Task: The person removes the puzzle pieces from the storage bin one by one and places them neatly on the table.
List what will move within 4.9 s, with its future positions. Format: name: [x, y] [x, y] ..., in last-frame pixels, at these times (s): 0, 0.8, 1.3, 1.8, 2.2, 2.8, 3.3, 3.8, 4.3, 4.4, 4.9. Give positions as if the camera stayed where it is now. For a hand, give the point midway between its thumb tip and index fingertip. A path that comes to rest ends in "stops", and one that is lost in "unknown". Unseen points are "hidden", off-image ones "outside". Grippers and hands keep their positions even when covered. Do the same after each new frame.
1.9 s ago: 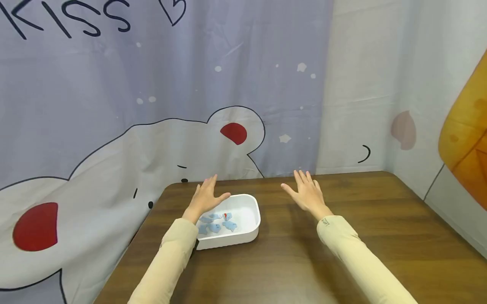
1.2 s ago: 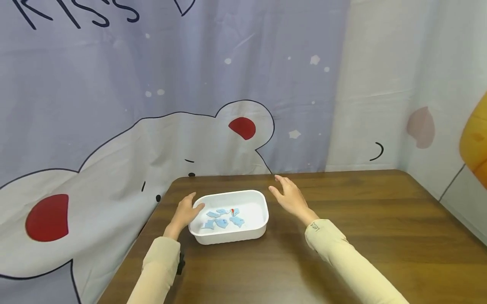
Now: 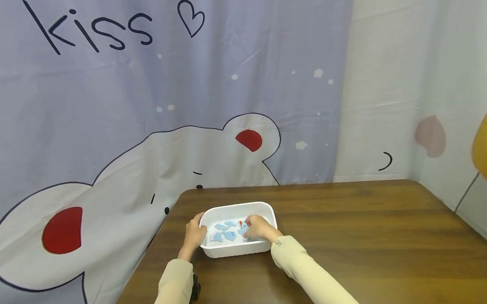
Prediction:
light blue puzzle piece: [243, 231] [243, 233] [243, 233] [243, 223] [260, 202] [284, 212] [284, 229] stops
right hand: [243, 228] [244, 235] [244, 235] [244, 224] [262, 204] [285, 215] [285, 231] [284, 233] [283, 222] [281, 217] [255, 206]

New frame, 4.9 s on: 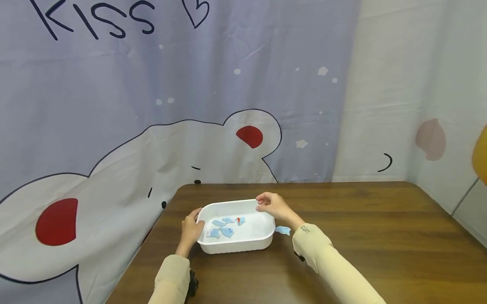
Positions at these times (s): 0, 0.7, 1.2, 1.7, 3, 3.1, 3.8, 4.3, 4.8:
blue puzzle piece with red stripe: [240, 221] [240, 221] [242, 221] [243, 223] [246, 212] [249, 209] [280, 202] [295, 214] [299, 228]
right hand: [254, 203] [240, 214] [239, 219] [241, 223] [244, 211] [246, 208] [277, 201] [293, 213] [297, 227]

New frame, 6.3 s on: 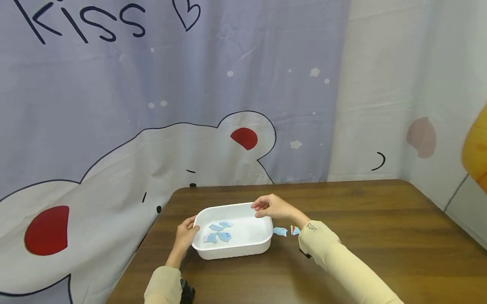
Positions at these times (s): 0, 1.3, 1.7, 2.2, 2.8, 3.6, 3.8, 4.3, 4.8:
large light blue puzzle piece: [224, 236] [224, 236] [224, 237] [223, 237] [223, 238] [233, 224] [240, 217] [278, 205] [303, 217]
right hand: [251, 212] [225, 229] [226, 235] [225, 237] [225, 237] [235, 224] [241, 217] [278, 206] [302, 219]

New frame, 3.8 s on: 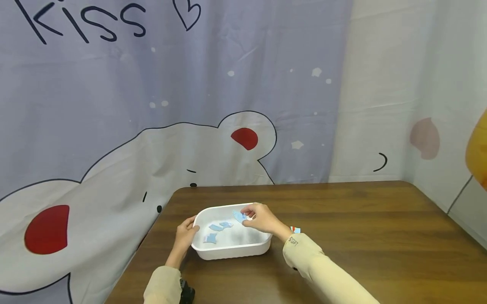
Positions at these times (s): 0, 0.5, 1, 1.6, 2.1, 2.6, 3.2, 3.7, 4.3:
large light blue puzzle piece: [240, 217] [278, 205] [303, 218] [308, 226] [310, 229] stops
right hand: [240, 217] [278, 207] [302, 220] [307, 228] [310, 230] [310, 223] [275, 207] [248, 206] [228, 215]

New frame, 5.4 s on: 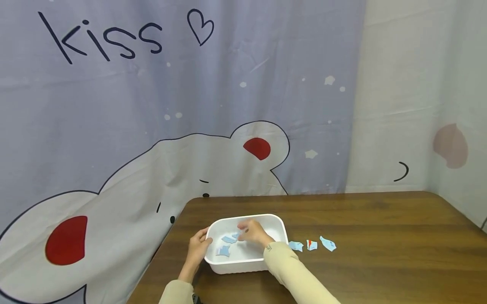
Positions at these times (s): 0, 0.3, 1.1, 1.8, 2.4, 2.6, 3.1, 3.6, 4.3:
small light blue puzzle piece: [236, 236] [236, 236] [238, 238] [237, 242] [238, 241] [237, 241] [239, 233] [255, 218] [313, 219]
right hand: [237, 232] [236, 233] [239, 239] [241, 240] [242, 240] [242, 239] [243, 232] [258, 218] [315, 219]

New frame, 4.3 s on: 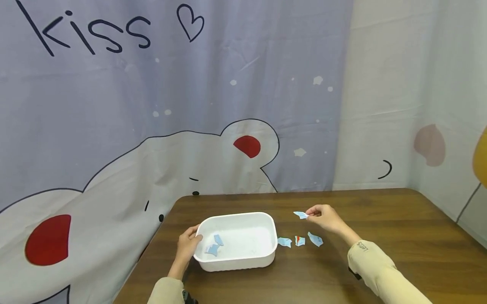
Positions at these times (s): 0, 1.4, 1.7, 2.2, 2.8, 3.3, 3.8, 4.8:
small light blue puzzle piece: [301, 215] [337, 240] stops
right hand: [303, 216] [339, 240] [339, 241] [338, 241] [316, 229] [261, 216] [229, 219] [214, 226]

